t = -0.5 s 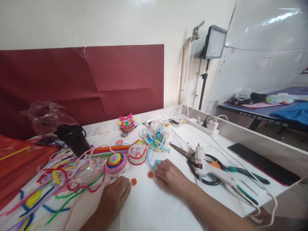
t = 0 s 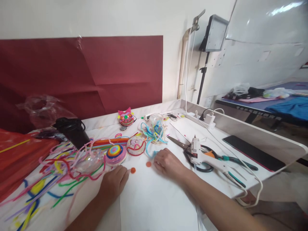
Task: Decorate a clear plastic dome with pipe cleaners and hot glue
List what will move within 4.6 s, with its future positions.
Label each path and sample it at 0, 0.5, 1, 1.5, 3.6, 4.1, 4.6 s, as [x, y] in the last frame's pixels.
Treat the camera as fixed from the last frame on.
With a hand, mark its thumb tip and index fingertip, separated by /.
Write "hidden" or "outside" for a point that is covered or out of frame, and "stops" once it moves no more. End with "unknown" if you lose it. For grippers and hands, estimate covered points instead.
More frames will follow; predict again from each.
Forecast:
red pipe cleaner: [83, 176] [83, 176] [83, 176] [83, 176] [73, 178] [89, 177] [113, 175]
left hand: [128, 170]/[126, 178] [97, 154]/[99, 153] [63, 182]/[65, 179] [77, 201]/[80, 197] [65, 173]/[65, 179] unknown
right hand: [155, 162]/[157, 167] [155, 160]/[152, 162] [155, 163]/[151, 167] [158, 172]/[153, 174] [112, 216]/[105, 225] [112, 182]/[97, 174] [128, 171]/[127, 174]

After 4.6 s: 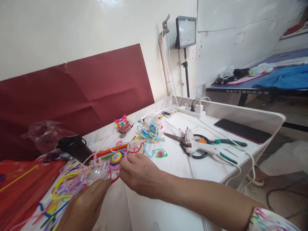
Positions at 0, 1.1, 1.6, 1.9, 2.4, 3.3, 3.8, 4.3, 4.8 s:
red pipe cleaner: [115, 180] [143, 155] [128, 159] [124, 165] [125, 166] [124, 167] [124, 167] [122, 169] [121, 167]
right hand: [125, 173]/[125, 175] [149, 158]/[147, 158] [155, 158]/[153, 158] [155, 159]/[154, 160] [159, 162]/[153, 160] [157, 162]/[152, 161] [155, 164]/[152, 162] [155, 164]/[151, 164] [156, 162]/[153, 162]

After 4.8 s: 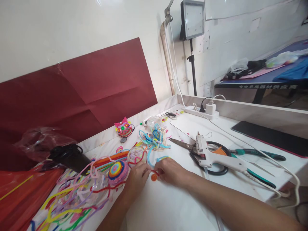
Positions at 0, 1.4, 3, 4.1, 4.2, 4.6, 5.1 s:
red pipe cleaner: [119, 184] [131, 176] [111, 171] [109, 163] [109, 162] [115, 157] [101, 152]
clear plastic dome with pink pipe cleaners: [98, 184] [98, 184] hidden [91, 197] stops
left hand: [149, 170]/[152, 174] [120, 182]/[123, 181] unknown
right hand: [161, 176]/[157, 176] [157, 164]/[157, 169] [156, 161]/[155, 165] [155, 152]/[155, 156] [155, 152]/[155, 156] [158, 145]/[158, 149] [144, 153]/[144, 156]

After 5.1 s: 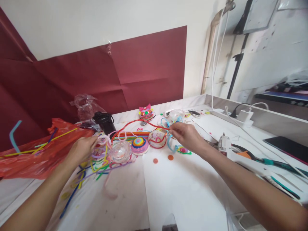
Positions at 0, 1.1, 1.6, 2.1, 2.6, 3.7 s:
red pipe cleaner: [137, 121] [128, 141] [129, 140] [117, 149] [109, 147] [130, 200]
clear plastic dome with pink pipe cleaners: [119, 151] [121, 154] [121, 154] hidden hidden [114, 159]
left hand: [97, 141]/[96, 144] [113, 175]/[114, 163] [108, 167]/[112, 167] [101, 168]/[105, 169] [98, 173]/[101, 175] [97, 169]/[101, 167]
right hand: [172, 131]/[171, 134] [152, 149]/[156, 149] [161, 164]/[157, 161] [109, 168]/[108, 173] [104, 169]/[102, 172] [108, 160]/[113, 165]

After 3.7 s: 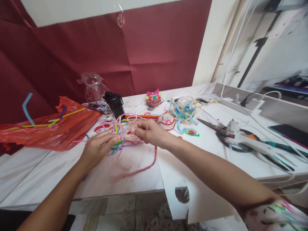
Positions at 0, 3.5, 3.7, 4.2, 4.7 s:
red pipe cleaner: [153, 163] [194, 135] [190, 133] [183, 134] [178, 125]
left hand: [118, 139]/[119, 140] [182, 135]/[175, 144] [175, 135]/[170, 142] [164, 135]/[163, 142] [168, 132]/[165, 134]
right hand: [130, 131]/[134, 135] [217, 136]/[222, 144] [215, 137]/[217, 143] [212, 131]/[214, 137] [199, 134]/[199, 137]

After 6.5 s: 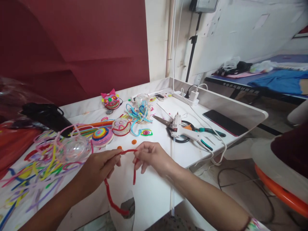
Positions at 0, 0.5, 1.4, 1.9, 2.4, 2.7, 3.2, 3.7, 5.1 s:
red pipe cleaner: [120, 153] [124, 168] [126, 142] [124, 139] [125, 129] [112, 133] [147, 146] [152, 132] [141, 135]
left hand: [121, 157]/[123, 161] [132, 154]/[134, 154] [129, 142]/[128, 144] [126, 140]/[126, 142] [129, 136]/[126, 135] [134, 139]/[130, 138] [123, 129]/[124, 136] [129, 138]/[130, 143] [128, 139]/[130, 143]
right hand: [132, 154]/[136, 155] [138, 148]/[142, 150] [139, 139]/[141, 141] [139, 138]/[139, 138] [138, 132]/[134, 129] [132, 129]/[135, 130] [136, 141]/[136, 143] [148, 135]/[147, 138] [145, 136]/[143, 137]

